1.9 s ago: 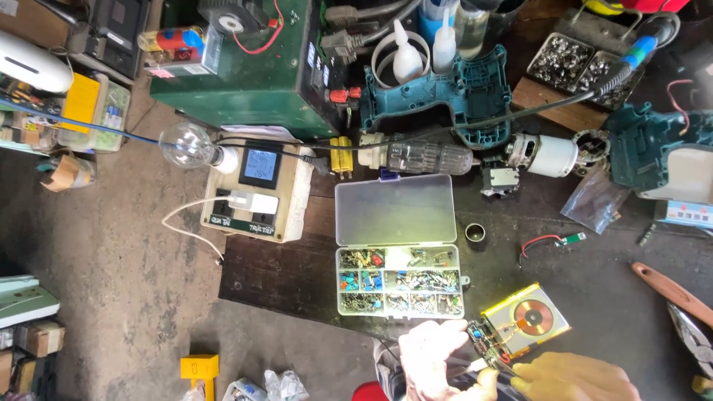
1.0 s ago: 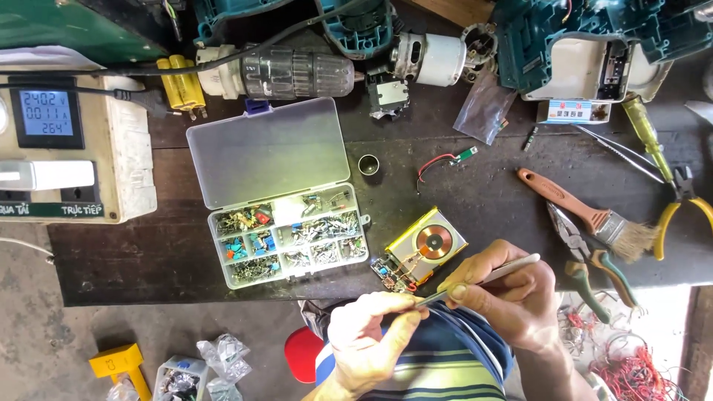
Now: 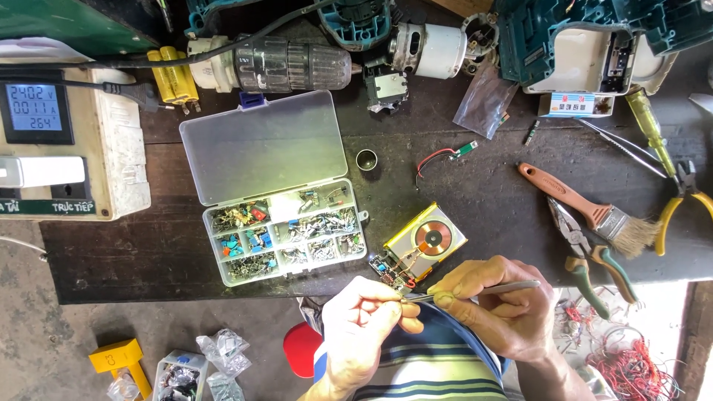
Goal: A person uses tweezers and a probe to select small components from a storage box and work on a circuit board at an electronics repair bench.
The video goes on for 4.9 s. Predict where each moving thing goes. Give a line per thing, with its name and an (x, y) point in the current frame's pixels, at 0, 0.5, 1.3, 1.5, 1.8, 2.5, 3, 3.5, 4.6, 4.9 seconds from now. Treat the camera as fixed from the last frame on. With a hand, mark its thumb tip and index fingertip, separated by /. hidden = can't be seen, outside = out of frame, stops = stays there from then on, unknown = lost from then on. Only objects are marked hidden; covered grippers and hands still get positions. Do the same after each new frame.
metal tweezers: (472, 291) (469, 296) (462, 300) (463, 300) (462, 299) (461, 299) stops
left hand: (398, 304)/(397, 300) (406, 312)/(368, 284) (397, 302)/(363, 282) stops
right hand: (442, 300)/(460, 296) (444, 301)/(457, 296) (440, 307)/(445, 301) (443, 306)/(448, 300) (442, 305)/(446, 301) (439, 303)/(444, 299) (439, 308)/(435, 302) stops

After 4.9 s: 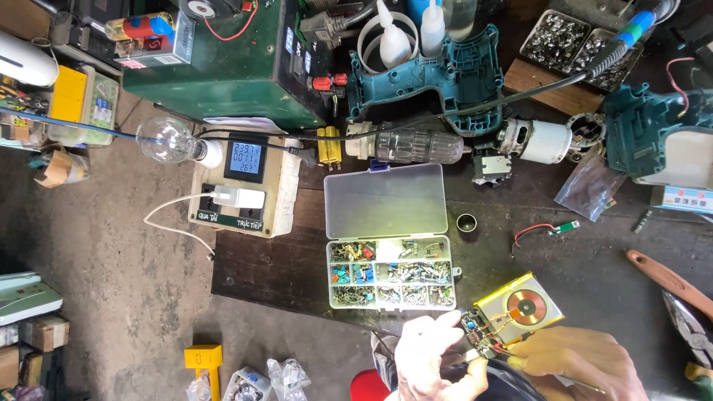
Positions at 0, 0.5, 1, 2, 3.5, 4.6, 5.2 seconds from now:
metal tweezers: (548, 371) (548, 371) (549, 372) (551, 375) (550, 363) (574, 369) (482, 312)
left hand: (471, 353)/(454, 327) (475, 354)/(456, 329) (473, 352)/(456, 331) (477, 353)/(456, 330) (478, 352)/(456, 332) (480, 372)/(451, 335) (330, 292)/(325, 290)
right hand: (520, 368)/(526, 369) (523, 367)/(528, 370) (523, 367)/(527, 373) (524, 374)/(523, 369) (523, 360)/(526, 359) (531, 365)/(545, 357) (438, 308)/(452, 302)

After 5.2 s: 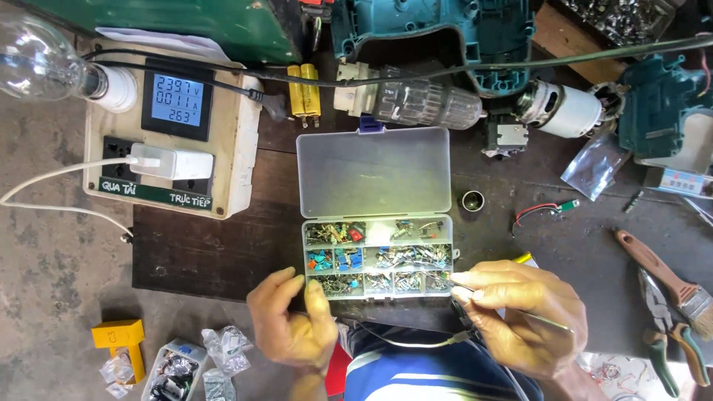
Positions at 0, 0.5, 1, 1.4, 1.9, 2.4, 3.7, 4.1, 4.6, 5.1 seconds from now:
metal tweezers: (513, 310) (443, 308) (423, 313) (432, 313) (429, 313) (440, 311) (413, 302) (411, 298) (424, 308) (419, 304)
left hand: (313, 283)/(305, 280) (318, 282)/(309, 270) (315, 280)/(312, 269) stops
right hand: (454, 302)/(478, 299) (403, 310)/(414, 298) (395, 310)/(390, 300) (402, 314)/(409, 298) (399, 309)/(404, 297) (407, 310)/(415, 298) (385, 296)/(386, 281) (383, 290)/(386, 280) (397, 300)/(397, 291) (392, 295)/(389, 288)

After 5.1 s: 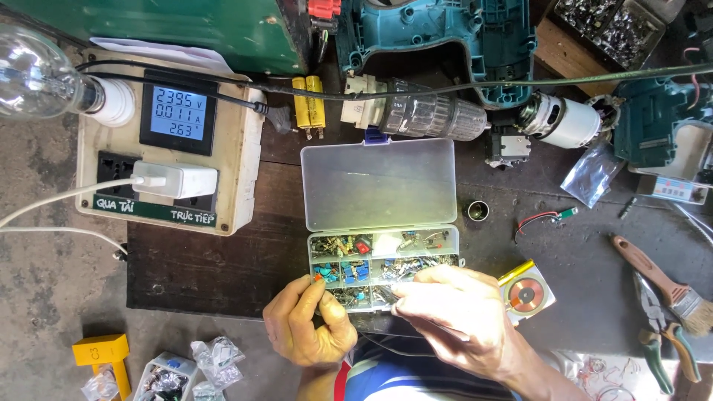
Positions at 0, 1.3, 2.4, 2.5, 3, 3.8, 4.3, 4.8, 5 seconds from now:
metal tweezers: (429, 320) (465, 272) (565, 358) (589, 357) (597, 342) (543, 333) (488, 325) (495, 311) (486, 308)
left hand: (326, 298)/(320, 283) (413, 304)/(404, 295) (432, 276)/(448, 274) (456, 271)/(477, 270) (463, 261)/(475, 256) (416, 320)/(422, 301) (404, 310)/(368, 284) stops
right hand: (402, 311)/(398, 304) (440, 278)/(447, 273) (498, 334)/(533, 334) (525, 327)/(561, 328) (534, 316)/(573, 314) (493, 331)/(517, 318) (467, 323)/(455, 312) (465, 308)/(462, 301) (468, 312)/(452, 306)

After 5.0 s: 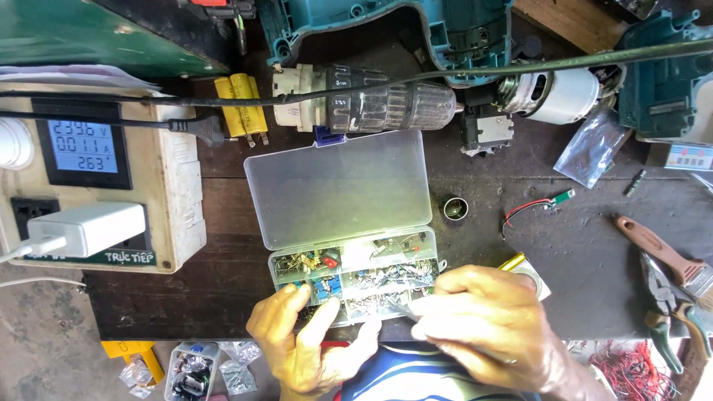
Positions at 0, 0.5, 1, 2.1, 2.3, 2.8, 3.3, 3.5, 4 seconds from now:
metal tweezers: (451, 331) (454, 334) (455, 338) (472, 344) (449, 338) (507, 333) (487, 350) (498, 344) (502, 350)
right hand: (431, 338)/(416, 329) (431, 339)/(420, 327) (430, 337)/(421, 321) (432, 342)/(434, 329) (412, 331)/(412, 319) (461, 332)/(466, 322) (465, 350)/(455, 336) (474, 344)/(469, 333) (484, 354)/(461, 336)

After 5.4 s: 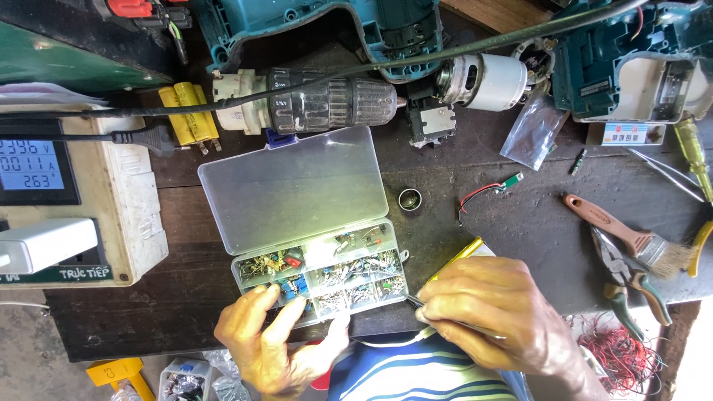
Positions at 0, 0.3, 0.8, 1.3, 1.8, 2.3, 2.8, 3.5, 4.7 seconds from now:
metal tweezers: (459, 322) (450, 312) (464, 313) (442, 313) (459, 305) (459, 312) (451, 309) (453, 305) (456, 310)
right hand: (427, 321)/(424, 314) (425, 314)/(417, 304) (429, 313)/(432, 305) (424, 319)/(411, 311) (428, 309)/(424, 300) (431, 317)/(426, 307) (426, 319)/(422, 308) (425, 309)/(421, 300) (425, 315)/(425, 307)

